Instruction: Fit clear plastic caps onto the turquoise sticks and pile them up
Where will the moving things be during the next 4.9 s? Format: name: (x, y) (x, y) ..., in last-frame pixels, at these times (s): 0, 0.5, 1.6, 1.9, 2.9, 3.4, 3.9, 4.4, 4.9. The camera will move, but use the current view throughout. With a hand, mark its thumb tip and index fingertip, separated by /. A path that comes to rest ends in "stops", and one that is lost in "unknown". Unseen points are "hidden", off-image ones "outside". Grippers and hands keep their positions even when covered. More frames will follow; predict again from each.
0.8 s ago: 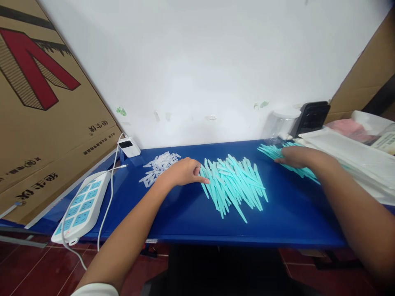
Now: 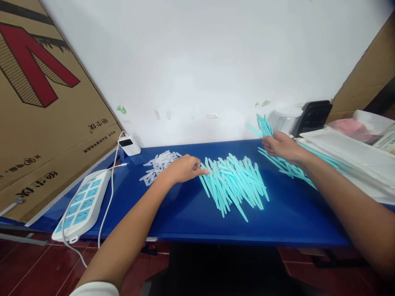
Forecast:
bunch of turquoise sticks: (265, 132) (262, 135) (257, 138) (255, 139) (250, 144) (246, 148) (243, 152) (251, 143) (249, 145)
clear plastic cap: hidden hidden hidden hidden (190, 159) (206, 158) (212, 161) (212, 158) (213, 156)
left hand: (210, 173)/(194, 173) (210, 173)/(198, 174) (184, 155)/(177, 155) (180, 155)/(173, 155) (192, 160)/(188, 162) (208, 160)/(206, 160) (213, 160)/(210, 161) (214, 173)/(211, 170) (218, 172)/(213, 172)
right hand: (261, 138)/(270, 142) (255, 139)/(259, 140) unknown

